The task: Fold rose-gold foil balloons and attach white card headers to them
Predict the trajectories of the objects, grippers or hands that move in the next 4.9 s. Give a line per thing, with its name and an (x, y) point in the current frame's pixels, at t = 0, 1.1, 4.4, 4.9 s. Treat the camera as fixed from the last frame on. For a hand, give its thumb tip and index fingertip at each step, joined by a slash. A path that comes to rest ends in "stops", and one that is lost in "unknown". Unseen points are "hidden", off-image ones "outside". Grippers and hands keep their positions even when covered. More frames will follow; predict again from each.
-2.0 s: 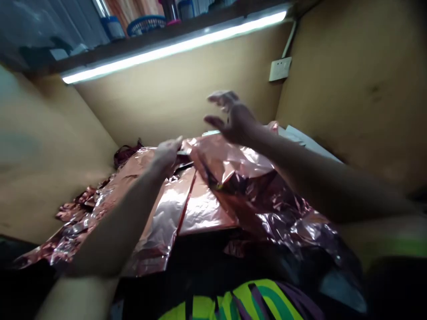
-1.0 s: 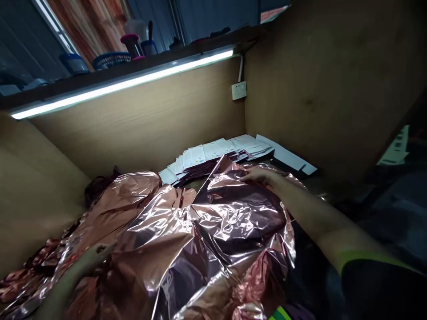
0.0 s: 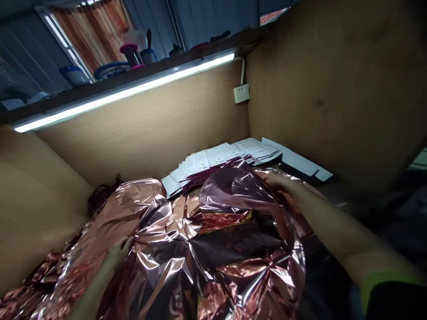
rose-gold foil balloon: (213, 249) (203, 279) (190, 245) (200, 260)
left hand: (131, 237)/(131, 245) (136, 229)/(137, 234) (181, 305)/(178, 263) (175, 254)/(157, 237)

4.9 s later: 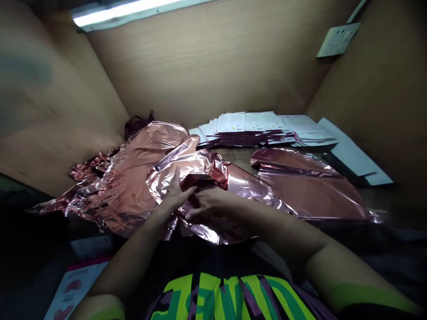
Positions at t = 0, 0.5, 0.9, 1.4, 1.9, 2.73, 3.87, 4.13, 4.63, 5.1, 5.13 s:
rose-gold foil balloon: (213, 196) (212, 194) (212, 196) (217, 198) (217, 200) (218, 202) (216, 189) (215, 193) (189, 109) (262, 174) (252, 184)
left hand: (194, 185)/(182, 169) (175, 170)/(172, 172) (171, 176)/(167, 170) (193, 184)/(188, 171) (190, 174)/(186, 165) unknown
right hand: (187, 219)/(186, 196) (209, 197)/(200, 192) (271, 189)/(259, 182) (280, 195)/(264, 187) (274, 203)/(263, 187) (272, 193)/(262, 187) (263, 191)/(262, 182) (272, 195)/(259, 183) (216, 124)/(217, 128) (300, 196)/(282, 192) (294, 204)/(278, 199)

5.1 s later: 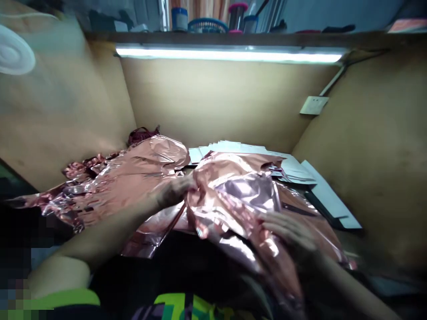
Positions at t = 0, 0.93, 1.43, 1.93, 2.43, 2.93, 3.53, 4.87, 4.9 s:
rose-gold foil balloon: (240, 209) (239, 223) (224, 209) (234, 209) (229, 214) (225, 214) (226, 217) (227, 245) (227, 245)
right hand: (275, 234)/(262, 226) (269, 234)/(263, 237) (254, 221)/(257, 226) (233, 245)/(224, 222) (250, 215)/(256, 221) (251, 231)/(245, 225) (242, 201)/(247, 200) unknown

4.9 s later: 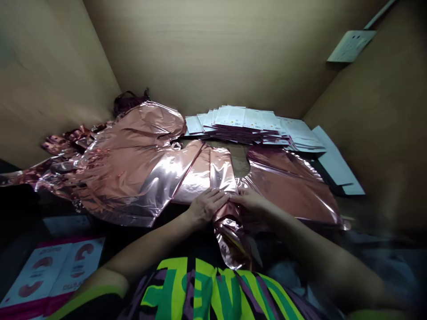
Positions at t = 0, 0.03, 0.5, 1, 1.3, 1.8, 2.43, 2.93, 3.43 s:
rose-gold foil balloon: (227, 213) (227, 213) (224, 204) (228, 196) (224, 194) (228, 190) (239, 186) (233, 186) (228, 187)
left hand: (222, 204)/(231, 195) (221, 205)/(230, 197) (217, 208)/(222, 195) (215, 205)/(218, 206) (214, 199)/(214, 203) (214, 197)/(207, 205) (226, 187)/(227, 187) (229, 182)/(224, 174) (226, 182)/(217, 184)

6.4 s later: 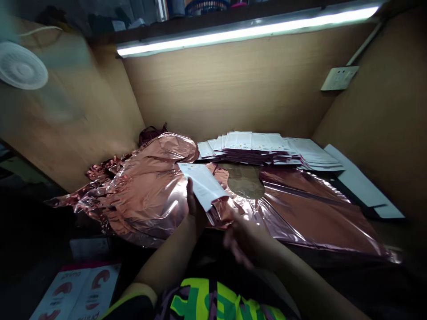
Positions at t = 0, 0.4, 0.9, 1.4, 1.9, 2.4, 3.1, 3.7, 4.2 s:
white card pouch with hang slot: (203, 187) (216, 189) (238, 210) (235, 214) stops
left hand: (191, 177)/(216, 179) (205, 181)/(232, 182) (243, 202)/(243, 193) unknown
right hand: (228, 209)/(225, 227) (215, 249)/(212, 212) (222, 234)/(234, 237) (251, 221)/(251, 222) (250, 219)/(244, 213) (253, 221)/(247, 208) (251, 220)/(246, 207) (253, 245)/(248, 239) (250, 227)/(245, 213)

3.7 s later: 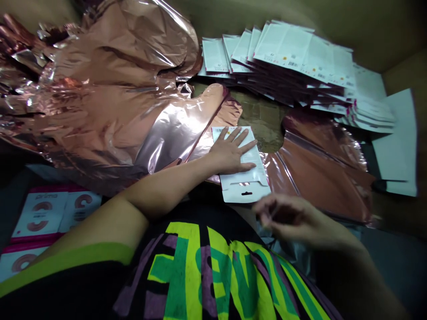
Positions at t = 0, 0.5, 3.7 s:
rose-gold foil balloon: (127, 102) (127, 102) (135, 130)
right hand: (256, 212)/(249, 202) (253, 185)/(251, 168) unknown

